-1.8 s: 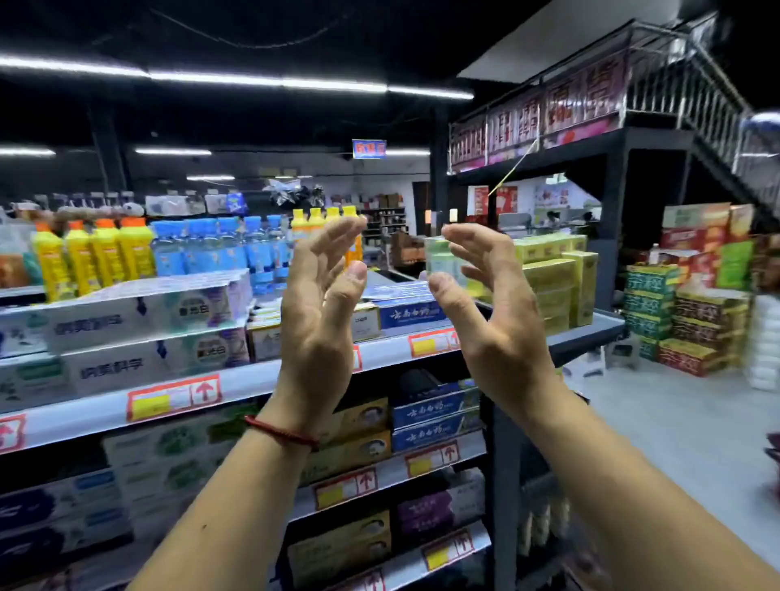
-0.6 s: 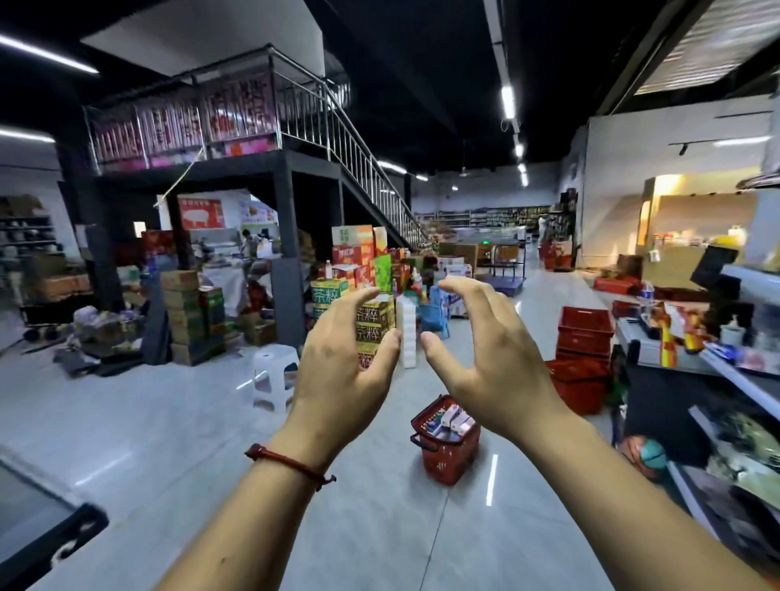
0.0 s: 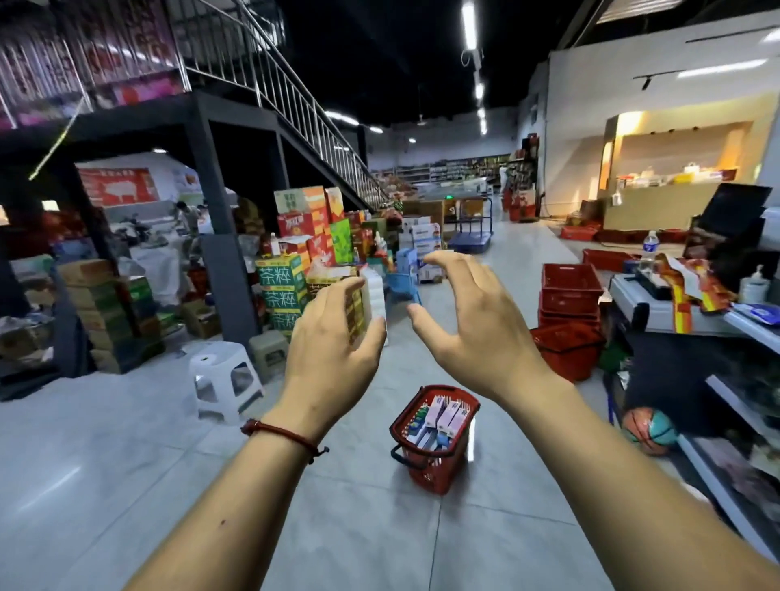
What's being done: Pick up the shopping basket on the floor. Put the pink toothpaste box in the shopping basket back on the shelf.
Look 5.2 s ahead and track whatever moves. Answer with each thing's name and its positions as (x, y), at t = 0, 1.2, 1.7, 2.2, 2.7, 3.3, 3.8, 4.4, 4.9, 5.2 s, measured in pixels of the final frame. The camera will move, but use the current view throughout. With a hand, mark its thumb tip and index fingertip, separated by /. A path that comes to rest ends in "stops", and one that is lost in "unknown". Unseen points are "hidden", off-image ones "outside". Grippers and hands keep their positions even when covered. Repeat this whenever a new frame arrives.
red shopping basket: (435, 437) (435, 437) (435, 437) (440, 438) (443, 449) (423, 443) (401, 453) outside hidden hidden
left hand: (380, 317)/(364, 283) (408, 313)/(399, 308) (409, 359)/(398, 361) (423, 430)/(416, 441) (425, 451)/(423, 449) (434, 431)/(428, 443) (507, 446)/(510, 472) outside unknown
right hand: (414, 306)/(427, 259) (436, 315)/(439, 308) (435, 352)/(432, 347) (449, 389)/(450, 384) (457, 395)/(453, 397) (426, 368)/(426, 372) (382, 349)/(382, 348) (333, 580)/(328, 563) outside unknown

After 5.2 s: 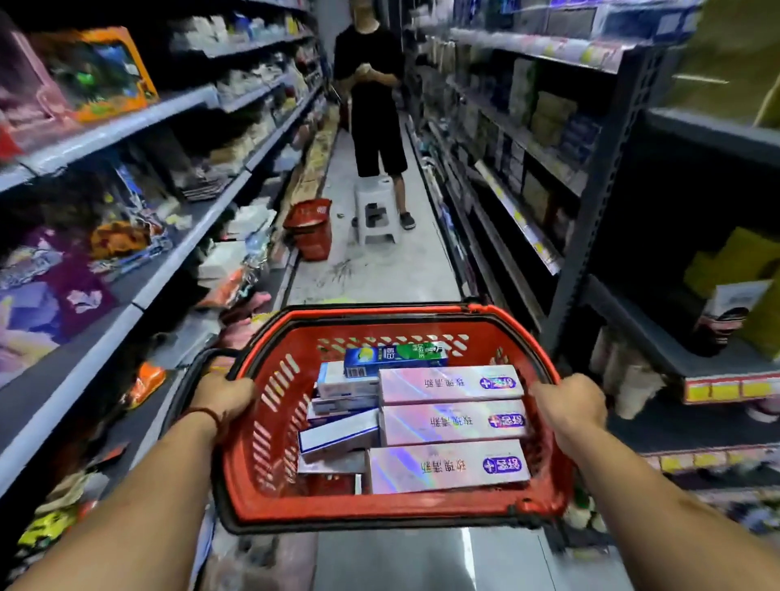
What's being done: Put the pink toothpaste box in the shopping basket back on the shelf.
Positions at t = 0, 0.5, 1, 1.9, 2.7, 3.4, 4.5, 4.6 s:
red shopping basket: (392, 418) (399, 326) (402, 285) (428, 262) (439, 319) (446, 316) (464, 318) (464, 318)
pink toothpaste box: (451, 384) (451, 384) (451, 384) (451, 384) (451, 384) (451, 384) (438, 292) (437, 292)
left hand: (251, 395)/(253, 396) (312, 290)/(316, 281) (342, 233)/(343, 236) (402, 199)/(403, 204) (424, 264)/(428, 264) (430, 258)/(434, 258) (435, 286)/(438, 287) (434, 286)/(438, 286)
right hand: (529, 380)/(546, 400) (484, 280)/(494, 292) (466, 243)/(474, 258) (470, 236)/(469, 242) (447, 310)/(442, 314) (436, 299)/(447, 304) (447, 307)/(454, 308) (447, 305)/(455, 306)

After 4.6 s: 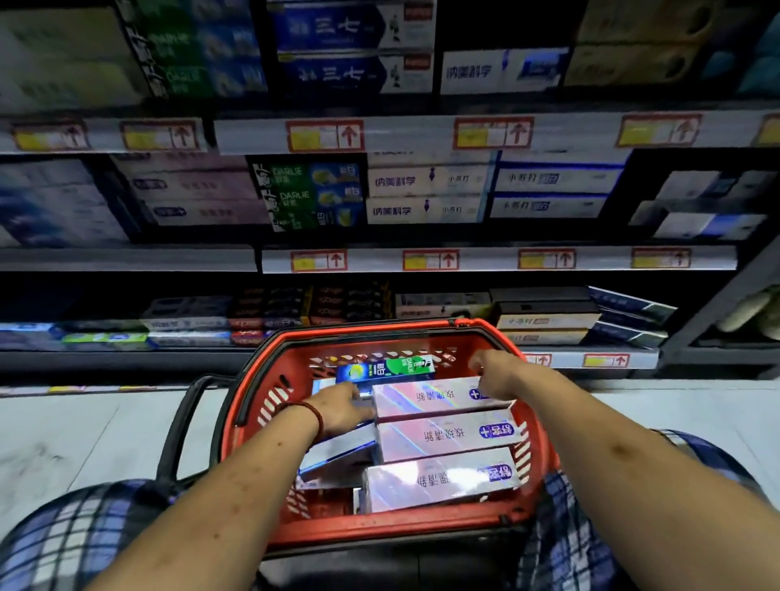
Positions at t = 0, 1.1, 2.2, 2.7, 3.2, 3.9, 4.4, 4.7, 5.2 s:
pink toothpaste box: (441, 396) (384, 320) (222, 231) (199, 221) (207, 231) (201, 227) stops
pink toothpaste box: (448, 434) (448, 434) (448, 434) (448, 434) (448, 434) (448, 434) (448, 434) (448, 434) (423, 433)
left hand: (378, 408)/(359, 400) (350, 345)/(347, 315) (151, 229)/(142, 224) (125, 225)/(116, 218) (155, 234)/(150, 231) (233, 228)/(217, 204) (351, 345)/(347, 312) (374, 417)/(374, 386) (382, 449)/(377, 417)
right hand: (488, 383)/(473, 366) (357, 314)/(384, 301) (263, 235)/(260, 212) (236, 222)/(255, 200) (248, 238)/(248, 235) (266, 248)/(285, 214) (368, 345)/(378, 306) (403, 413)/(403, 378) (406, 443)/(393, 418)

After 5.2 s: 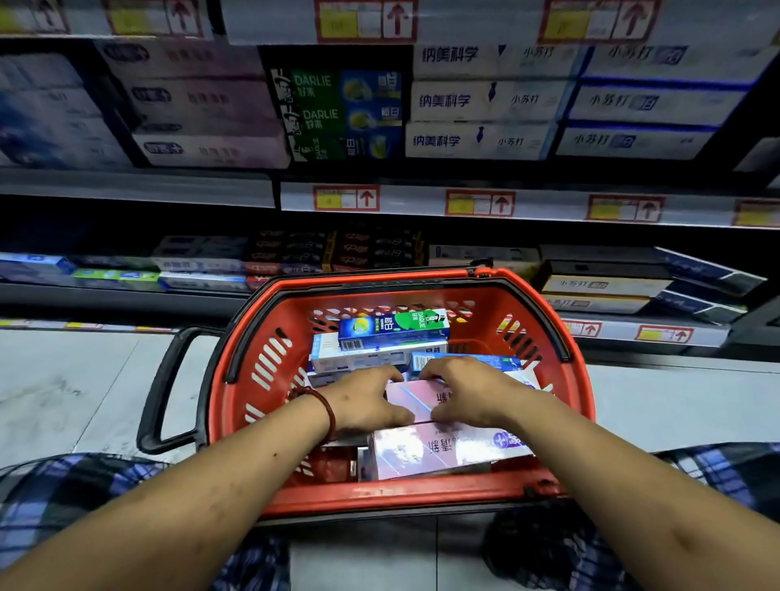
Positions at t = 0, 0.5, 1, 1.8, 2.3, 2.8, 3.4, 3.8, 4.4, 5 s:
pink toothpaste box: (445, 396) (423, 348) (457, 292) (399, 247) (338, 138) (209, 121) (183, 115) (187, 113) (194, 113) (194, 113)
left hand: (412, 417)/(406, 380) (406, 341)/(393, 325) (413, 358)/(400, 327) (321, 233)/(323, 236) (258, 152)/(267, 143) (135, 131)/(153, 141) (137, 142)/(121, 123) (159, 162)/(149, 131) (183, 163)/(170, 136) (262, 190)/(247, 148)
right hand: (439, 413)/(424, 383) (417, 369)/(432, 342) (478, 259)/(519, 265) (479, 253)/(488, 249) (440, 161)/(432, 137) (311, 147)/(295, 110) (247, 143)/(260, 114) (253, 146)/(261, 117) (253, 149)/(274, 118) (291, 194)/(315, 145)

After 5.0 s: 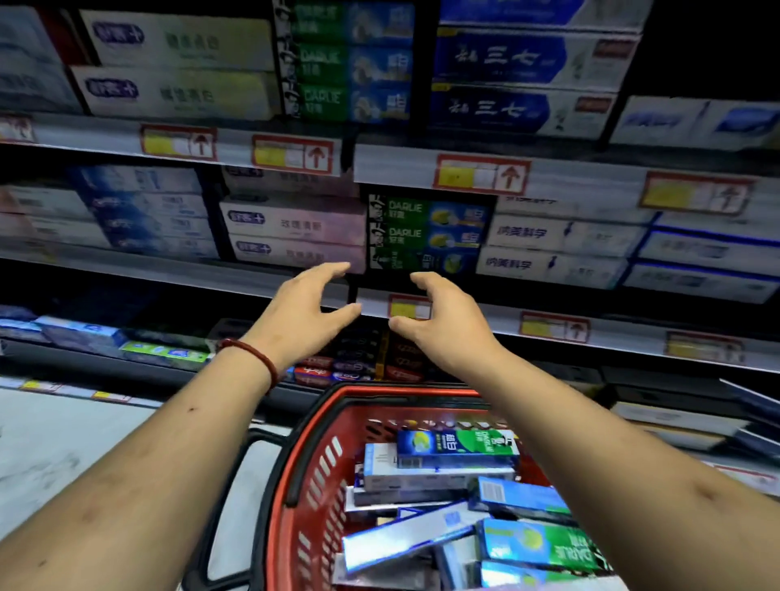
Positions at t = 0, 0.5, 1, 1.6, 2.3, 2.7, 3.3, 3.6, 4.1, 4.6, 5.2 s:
pink toothpaste box: (555, 586) (555, 586) outside (530, 550) (441, 384) (508, 370) (541, 365) (512, 359) (517, 309) (432, 256) (298, 219)
left hand: (359, 305)/(348, 264) (458, 456)/(443, 408) outside/(462, 568) (465, 531)/(454, 497) (487, 457)/(449, 407) (490, 458)/(481, 405) (465, 369)/(437, 339) (434, 341)/(411, 335) (422, 303)/(415, 286) (340, 239)/(347, 252) (203, 215)/(218, 211)
right hand: (391, 314)/(414, 268) (500, 462)/(512, 407) (582, 581)/(575, 544) (587, 545)/(599, 550) (529, 462)/(516, 446) (515, 440)/(523, 414) (608, 388)/(636, 365) (594, 395)/(602, 380) (597, 342)/(603, 317) (500, 272)/(505, 249) (365, 230)/(368, 208)

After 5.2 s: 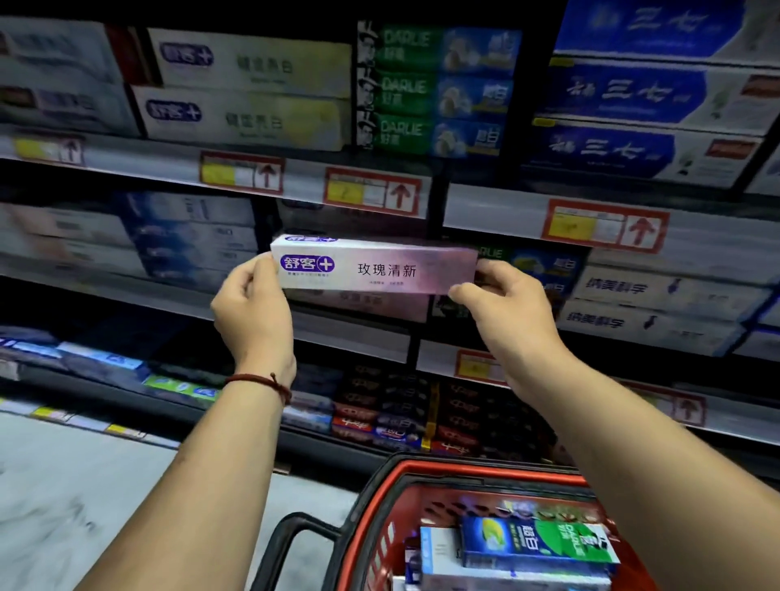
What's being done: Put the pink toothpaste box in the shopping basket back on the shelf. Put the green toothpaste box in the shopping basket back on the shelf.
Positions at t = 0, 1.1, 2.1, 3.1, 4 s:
pink toothpaste box: (374, 266) (357, 230) stops
green and blue toothpaste box: (537, 543) (537, 543) (537, 543) (529, 532) (559, 446)
left hand: (266, 257)/(280, 251) (333, 262)/(299, 236) (460, 364)/(438, 304) (505, 572)/(480, 544) (529, 461)/(522, 448)
right hand: (456, 283)/(459, 258) (416, 275)/(422, 248) (485, 376)/(502, 315) (595, 584)/(596, 522) (643, 460)/(652, 434)

